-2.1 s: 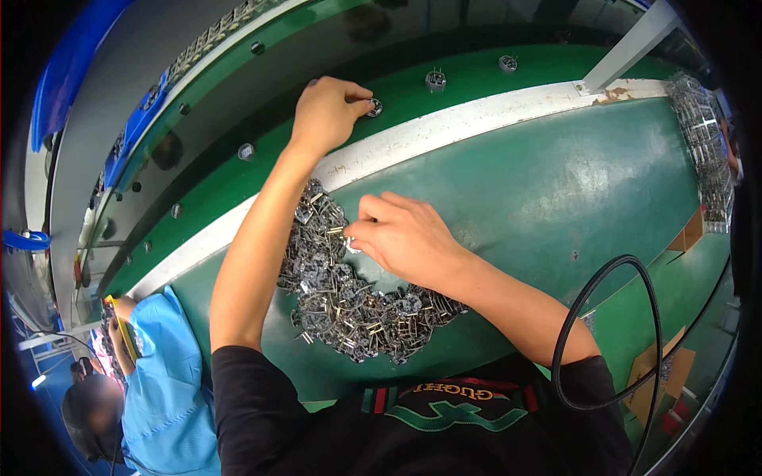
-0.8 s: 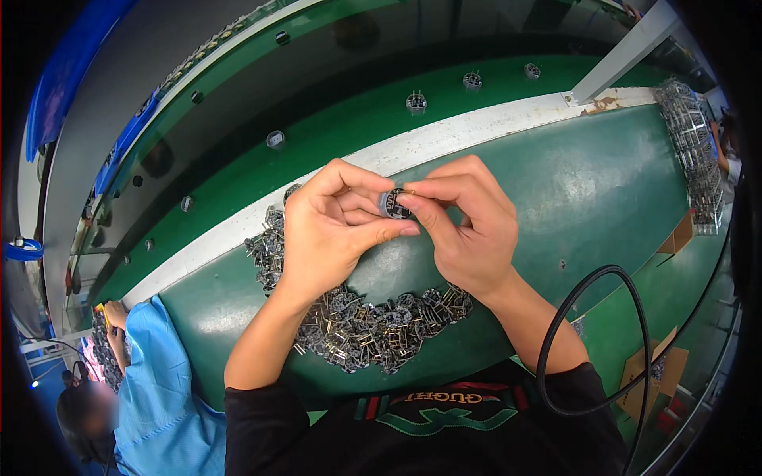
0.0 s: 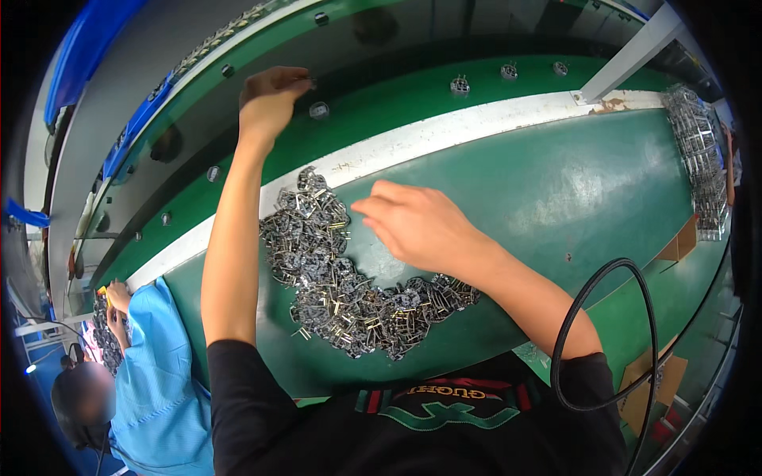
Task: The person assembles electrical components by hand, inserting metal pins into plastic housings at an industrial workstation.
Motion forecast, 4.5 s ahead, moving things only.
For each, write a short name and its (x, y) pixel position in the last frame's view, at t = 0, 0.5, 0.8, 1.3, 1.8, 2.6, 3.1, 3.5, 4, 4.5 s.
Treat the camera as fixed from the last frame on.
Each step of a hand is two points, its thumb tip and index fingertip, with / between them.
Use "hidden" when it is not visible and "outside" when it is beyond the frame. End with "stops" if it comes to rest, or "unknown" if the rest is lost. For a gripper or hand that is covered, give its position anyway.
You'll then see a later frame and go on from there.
gray plastic housing: (307, 83) (397, 41) stops
gray plastic housing: (319, 111) (341, 106) (330, 107) (378, 179) (393, 184) (355, 127) (343, 87) stops
gray plastic housing: (214, 174) (214, 174) (214, 174) (214, 174) (214, 174) (214, 174) (214, 174) (329, 125) (272, 142) (302, 184)
metal pin insert: hidden (373, 226) (405, 199) (426, 178) (414, 188) (365, 129) hidden hidden hidden hidden
metal pin insert: hidden hidden (392, 224) (392, 224) (392, 224) (392, 224) (393, 229) (416, 175) (346, 242) hidden
left hand: (304, 83)/(302, 73) (342, 106)/(338, 90) (331, 120)/(336, 94) (388, 202)/(388, 166) (403, 215)/(406, 174) (356, 132)/(359, 120) (307, 94)/(299, 91) (334, 146)/(336, 119) (293, 157)/(291, 121) (340, 203)/(345, 164)
right hand: (372, 225)/(362, 207) (387, 221)/(383, 214) (420, 198)/(392, 183) (436, 181)/(418, 160) (422, 188)/(419, 171) (391, 210)/(389, 192) (399, 249)/(388, 223) (409, 196)/(399, 165) (419, 195)/(410, 187) (387, 212)/(382, 203)

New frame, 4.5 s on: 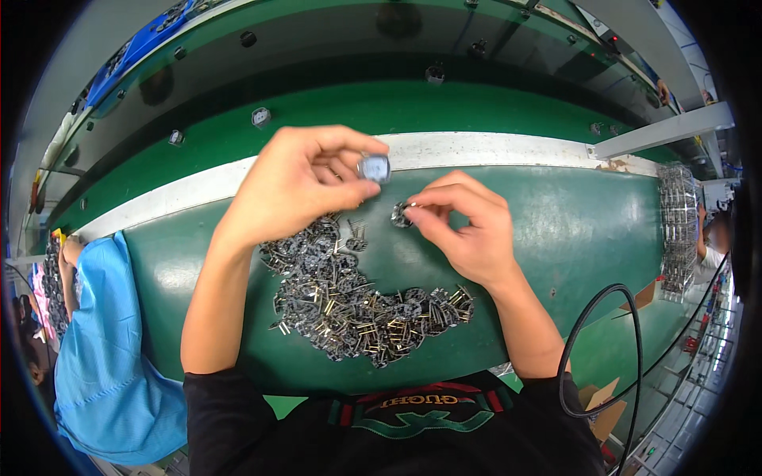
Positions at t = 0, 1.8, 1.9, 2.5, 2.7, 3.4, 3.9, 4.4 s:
gray plastic housing: (374, 168) (405, 80) stops
gray plastic housing: (261, 117) (352, 98) (360, 101) (463, 213) (470, 220) (384, 90) (424, 81) (424, 81)
gray plastic housing: (176, 137) (176, 137) (176, 137) (176, 137) (176, 137) (265, 104) (308, 94) (429, 177)
metal pin insert: hidden (401, 201) (405, 199) (433, 216) (429, 221) (357, 86) hidden hidden
metal pin insert: hidden hidden hidden hidden hidden (357, 227) (384, 234) (431, 207)
left hand: (366, 193)/(380, 152) (344, 119)/(351, 89) (351, 125)/(357, 94) (422, 238)/(409, 193) (427, 244)/(412, 205) (347, 83)/(346, 76) (305, 102)/(301, 84) (405, 199)/(405, 155)
right hand: (411, 214)/(410, 205) (419, 222)/(410, 205) (424, 217)/(417, 199) (442, 217)/(452, 200) (437, 218)/(448, 214) (380, 237)/(367, 223) (380, 241)/(382, 233) (434, 212)/(431, 199)

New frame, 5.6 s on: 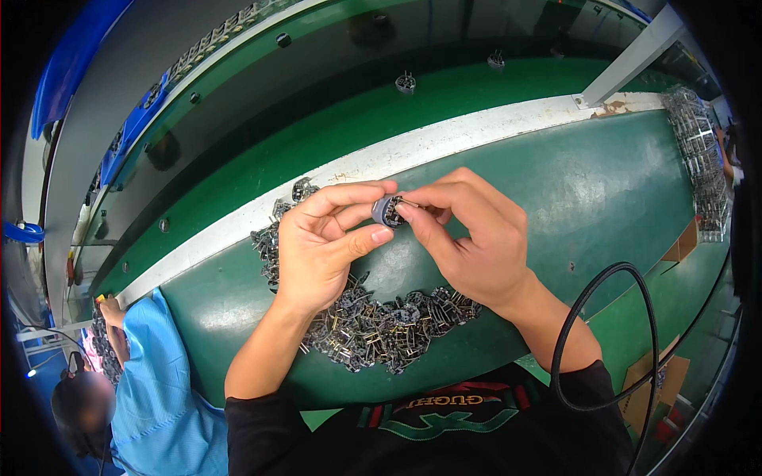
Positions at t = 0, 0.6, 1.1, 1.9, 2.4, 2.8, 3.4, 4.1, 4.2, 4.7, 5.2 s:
gray plastic housing: (386, 211) (307, 134) (262, 111) (365, 67) stops
gray plastic housing: (164, 224) (164, 224) (164, 224) (237, 96) (366, 214) (378, 226) (375, 228) (201, 121) stops
gray plastic housing: hidden hidden hidden hidden (216, 179) (216, 179) (216, 179) (216, 179) (216, 179) (243, 187) (326, 243)
metal pin insert: (396, 209) (312, 127) hidden hidden hidden hidden hidden hidden hidden hidden hidden
metal pin insert: hidden hidden (365, 275) (370, 269) (395, 220) (390, 225) (384, 225) hidden hidden hidden hidden
metal pin insert: hidden hidden hidden hidden hidden hidden hidden (336, 212) (343, 215) (380, 215) (387, 233)
left hand: (383, 236)/(377, 188) (303, 131)/(302, 113) (290, 107)/(283, 98) (235, 97)/(237, 95) (352, 226)/(358, 184) (375, 245)/(363, 205) (369, 243)/(361, 202) (236, 104)/(232, 98) (239, 118)/(234, 109) (276, 188)/(269, 152) (348, 249)/(344, 200)
right hand: (408, 209)/(416, 202) (370, 257)/(366, 243) (371, 287)/(364, 275) (372, 279)/(375, 265) (402, 214)/(406, 198) (398, 217)/(411, 209) (391, 219)/(401, 212) (345, 213)/(332, 205) (351, 209)/(337, 202) (395, 215)/(388, 208) (392, 235)/(383, 218)

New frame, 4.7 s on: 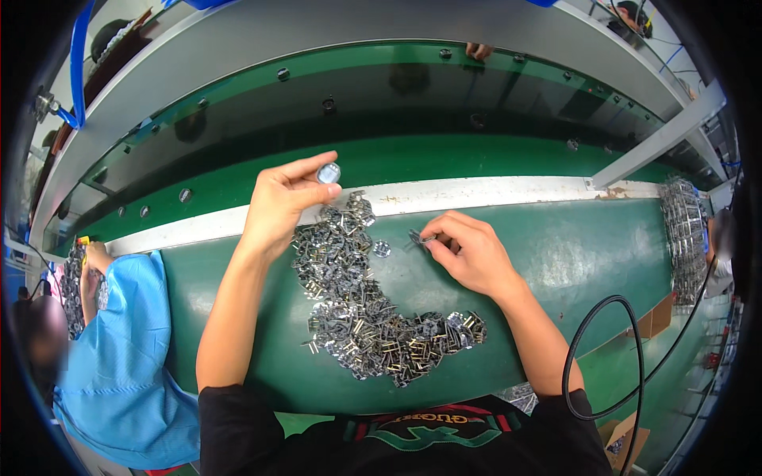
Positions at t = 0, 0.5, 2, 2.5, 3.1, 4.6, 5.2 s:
gray plastic housing: (329, 174) (422, 238) (255, 133) (417, 120) stops
gray plastic housing: (186, 195) (186, 195) hidden (257, 163) (438, 238) (467, 203) (301, 141)
metal pin insert: (419, 240) (439, 251) hidden hidden hidden hidden hidden
metal pin insert: hidden hidden hidden hidden (432, 246) (431, 217) hidden
left hand: (336, 189)/(334, 157) (407, 255)/(410, 215) (275, 141)/(263, 133) (265, 169)/(260, 152) (425, 273)/(431, 230) (419, 228)/(426, 195) (295, 139)/(291, 134)
right hand: (432, 243)/(428, 236) (442, 253)/(440, 237) (432, 252)/(412, 234) (423, 253)/(423, 245) (443, 240)/(446, 233) (434, 227)/(445, 226) (383, 256)/(386, 240)

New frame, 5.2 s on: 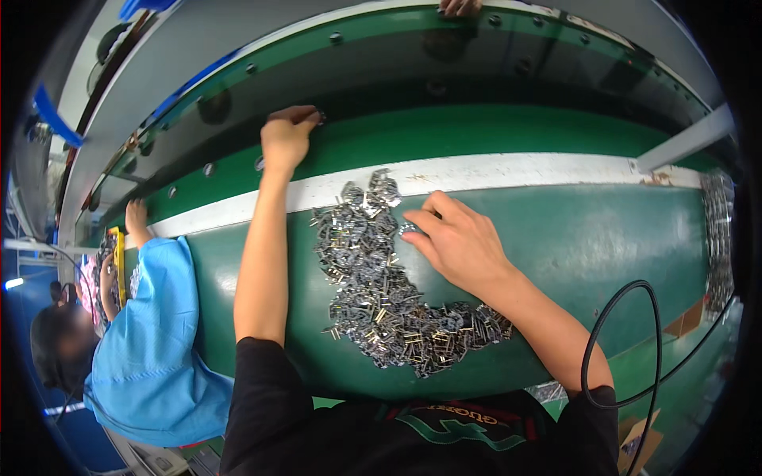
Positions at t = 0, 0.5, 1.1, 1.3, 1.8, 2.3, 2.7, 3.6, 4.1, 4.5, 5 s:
gray plastic housing: (318, 117) (345, 110) (345, 110) (345, 110) hidden hidden hidden hidden hidden hidden hidden
gray plastic housing: (261, 164) (281, 149) (436, 221) (426, 219) (310, 98) hidden hidden hidden hidden hidden hidden
gray plastic housing: (173, 192) (173, 192) (173, 192) (173, 192) hidden hidden hidden (414, 178) (433, 186) (500, 216) (489, 196)
metal pin insert: (407, 228) (446, 229) (442, 220) (431, 218) hidden hidden hidden hidden hidden hidden hidden
metal pin insert: hidden hidden hidden hidden hidden hidden (458, 222) (436, 210) (465, 209) (492, 218) (481, 196)
left hand: (319, 113)/(315, 107) (288, 157)/(278, 142) (435, 239)/(441, 195) (429, 237)/(435, 195) (298, 98)/(301, 87) (292, 94)/(287, 91) (260, 171)/(257, 156) (407, 187)/(402, 145) (429, 201)/(427, 160) (472, 239)/(481, 194) (477, 214)/(478, 176)
right hand: (413, 236)/(416, 218) (453, 229)/(456, 220) (452, 215)/(460, 206) (444, 214)/(447, 204) (392, 227)/(392, 217) (403, 230)/(400, 215) (476, 217)/(463, 207) (445, 217)/(434, 199) (471, 210)/(473, 197) (500, 215)/(513, 207) (487, 197)/(499, 195)

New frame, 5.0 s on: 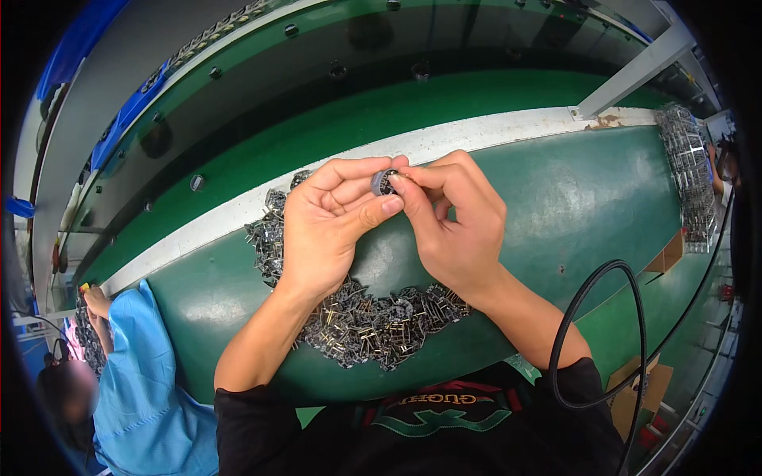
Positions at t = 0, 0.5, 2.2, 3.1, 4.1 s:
gray plastic housing: (383, 182) (385, 177) (305, 76) (331, 66) (331, 66)
gray plastic housing: (198, 182) (198, 182) hidden (388, 195) (391, 202)
left hand: (393, 200)/(387, 161) (379, 192)/(381, 150) (275, 73)/(287, 66) (363, 196)/(381, 166) (380, 221)/(385, 178)
right hand: (399, 180)/(409, 176) (395, 187)/(402, 179) (416, 210)/(403, 194) (409, 206)/(412, 190) (399, 204)/(408, 195)

